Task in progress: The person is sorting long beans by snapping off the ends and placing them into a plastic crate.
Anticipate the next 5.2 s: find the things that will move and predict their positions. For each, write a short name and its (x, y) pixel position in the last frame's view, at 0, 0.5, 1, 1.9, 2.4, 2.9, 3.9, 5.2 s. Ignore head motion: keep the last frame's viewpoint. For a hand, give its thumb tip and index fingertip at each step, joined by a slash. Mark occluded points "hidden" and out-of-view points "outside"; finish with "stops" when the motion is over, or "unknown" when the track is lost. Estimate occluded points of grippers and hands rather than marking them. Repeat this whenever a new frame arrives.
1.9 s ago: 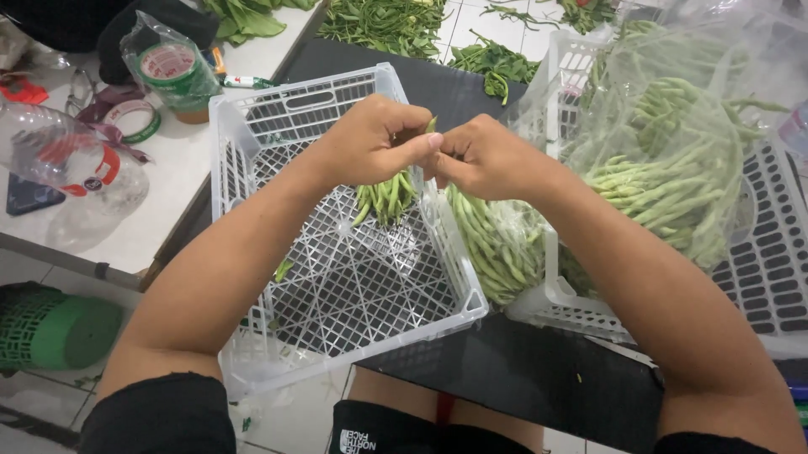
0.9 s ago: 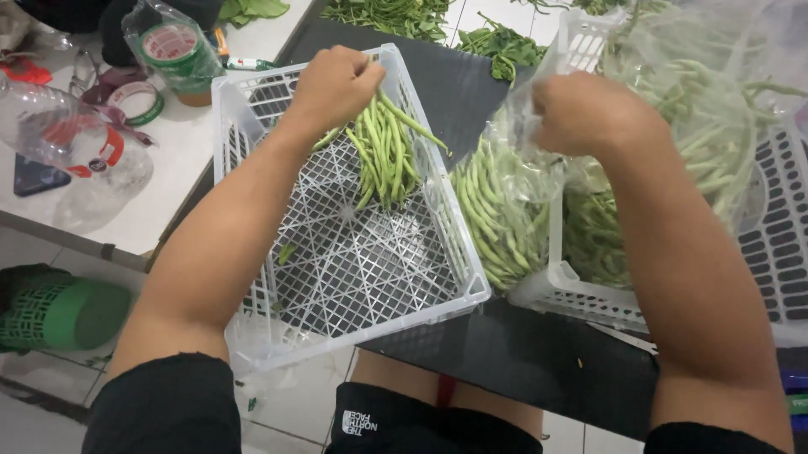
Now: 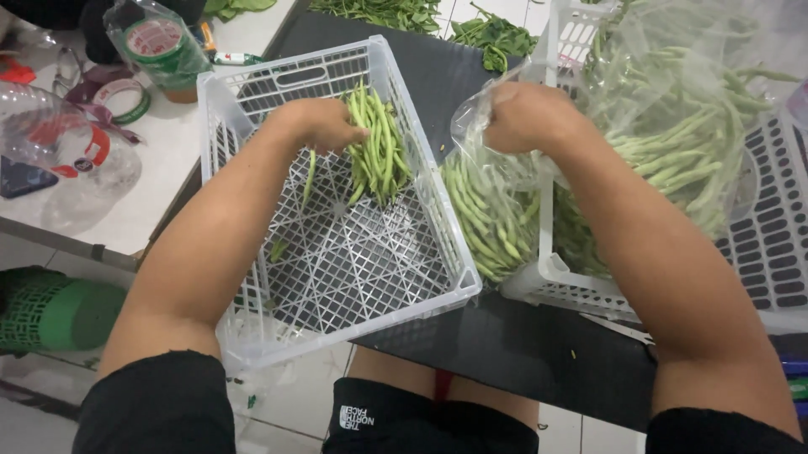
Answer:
green long bean: (311, 174) (310, 175) (334, 165) (326, 174) stops
green long bean: hidden hidden hidden hidden (433, 83) (431, 85) (434, 99) (439, 108)
left hand: (370, 132)/(343, 141) (326, 142)/(316, 128) (329, 132)/(328, 122) (400, 60)/(387, 18) (425, 98)/(406, 105) (412, 89)/(395, 98) (427, 105)/(418, 105) (429, 117)/(415, 113)
right hand: (513, 131)/(509, 139) (521, 130)/(505, 118) (497, 119)/(521, 139) unknown

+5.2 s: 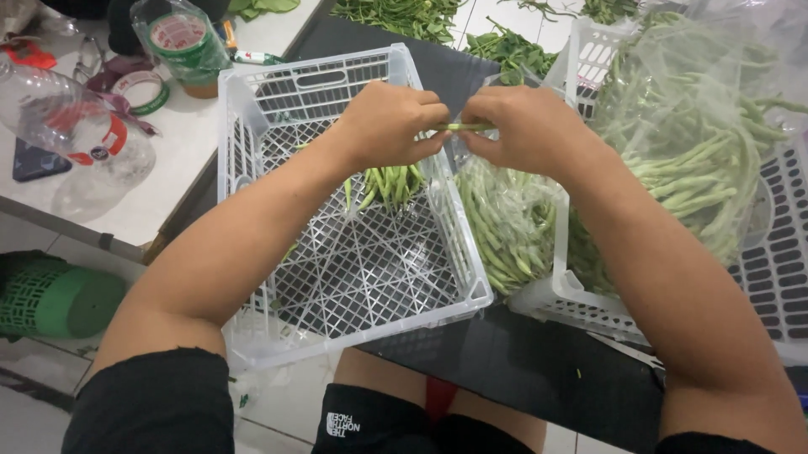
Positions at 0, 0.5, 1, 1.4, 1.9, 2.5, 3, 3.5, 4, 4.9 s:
green long bean: (460, 126) (460, 123) (463, 119) (458, 112) (455, 108) (452, 113) (454, 103) (457, 112) (456, 108) (455, 106)
left hand: (448, 134)/(434, 129) (440, 127)/(441, 119) (450, 120)/(451, 119) (441, 117)/(443, 109) (435, 115)/(436, 106) (442, 112)/(437, 112) (431, 105)/(429, 106) (439, 115)/(441, 106) (431, 99)/(445, 94) (444, 119)/(440, 105)
right hand: (463, 137)/(470, 134) (460, 137)/(465, 125) (465, 130)/(459, 119) (464, 120)/(471, 117) (471, 115)/(472, 111) (461, 121)/(461, 113) (469, 110)/(479, 111) (470, 120)/(473, 123) (469, 124)/(474, 124) (462, 117)/(468, 115)

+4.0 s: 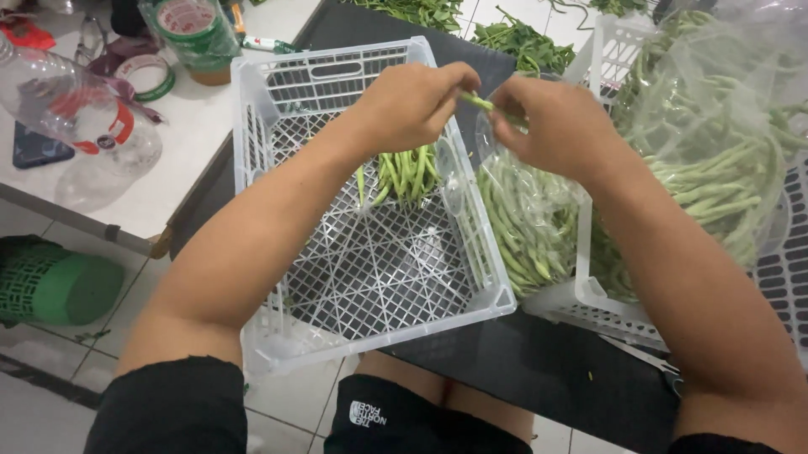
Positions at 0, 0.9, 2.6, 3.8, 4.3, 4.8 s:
left hand: (458, 94)/(472, 88) (471, 114)/(467, 100) (488, 113)/(464, 105) unknown
right hand: (495, 120)/(499, 120) (489, 112)/(495, 111) (500, 112)/(503, 118) (564, 159)/(564, 157) (547, 167)/(553, 147) (530, 117)/(541, 115)

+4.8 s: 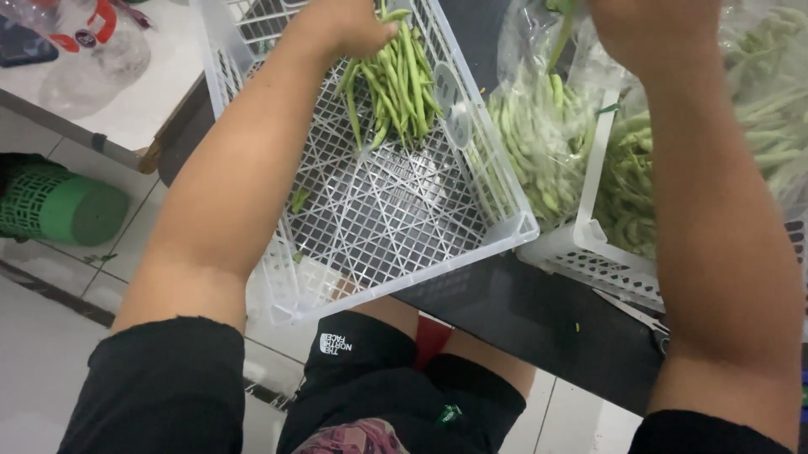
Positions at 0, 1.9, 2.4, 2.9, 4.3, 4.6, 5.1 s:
green long bean: (563, 30) hidden outside (505, 1) (497, 8) (489, 16) (497, 24)

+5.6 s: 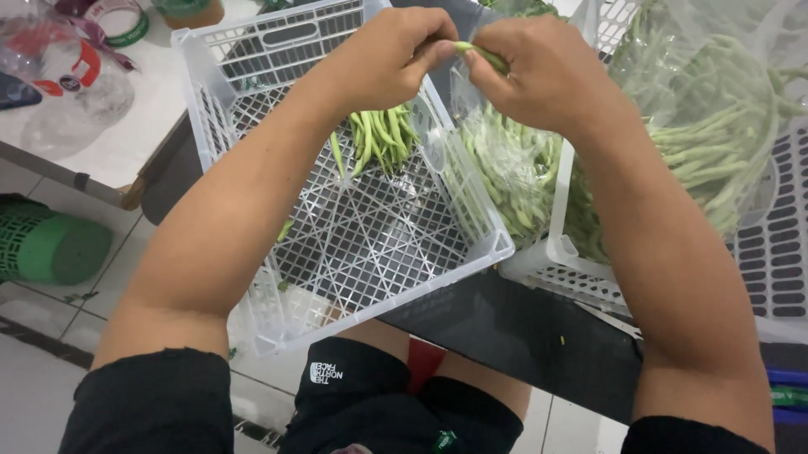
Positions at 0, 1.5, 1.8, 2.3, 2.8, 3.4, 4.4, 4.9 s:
green long bean: (470, 48) (462, 48) (461, 51) (461, 52) (459, 34) (459, 47) stops
left hand: (454, 49)/(447, 61) (455, 56)/(449, 53) (459, 59)/(456, 50) (465, 62)/(461, 57) (448, 40)/(445, 29) (460, 51)/(449, 50) (458, 47)/(443, 51) (464, 48)/(465, 39)
right hand: (468, 58)/(509, 77) (472, 62)/(488, 69) (476, 61)/(492, 74) (482, 57)/(483, 59) (475, 50)/(493, 62) (469, 62)/(485, 72) (472, 61)/(492, 71) (472, 57)/(485, 59)

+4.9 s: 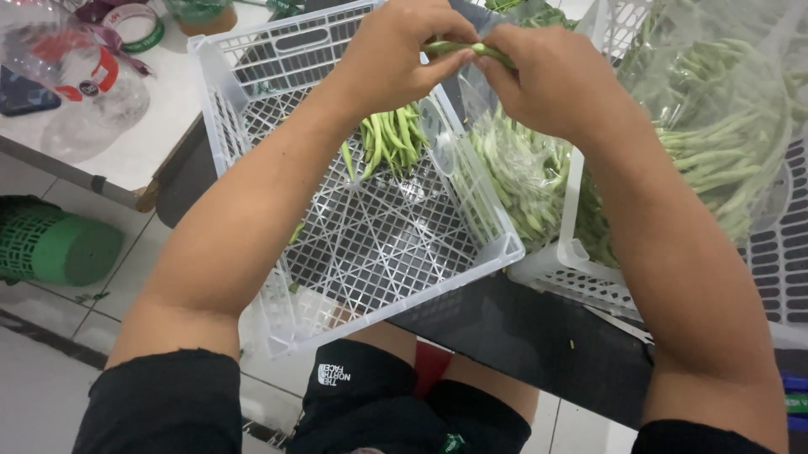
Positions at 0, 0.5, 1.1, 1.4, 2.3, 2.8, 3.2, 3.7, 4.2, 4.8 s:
green long bean: (473, 48) (475, 53) (474, 60) (478, 38) (482, 51) (480, 49) (489, 55) (494, 64) (493, 57) (494, 68)
left hand: (474, 53)/(475, 44) (473, 59)/(464, 57) (472, 61)/(463, 63) (465, 43)/(459, 40) (453, 39)/(450, 41) (453, 33)/(452, 32) (458, 40)/(457, 42) (468, 51)/(467, 54) (461, 36)/(460, 44) (462, 47)/(466, 56)
right hand: (482, 62)/(494, 64) (479, 73)/(478, 17) (479, 72)/(476, 36) (488, 51)/(488, 33) (487, 64)/(514, 76) (482, 62)/(510, 81) (485, 61)/(501, 74) (489, 67)/(517, 85) (484, 62)/(490, 69) (479, 71)/(488, 81)

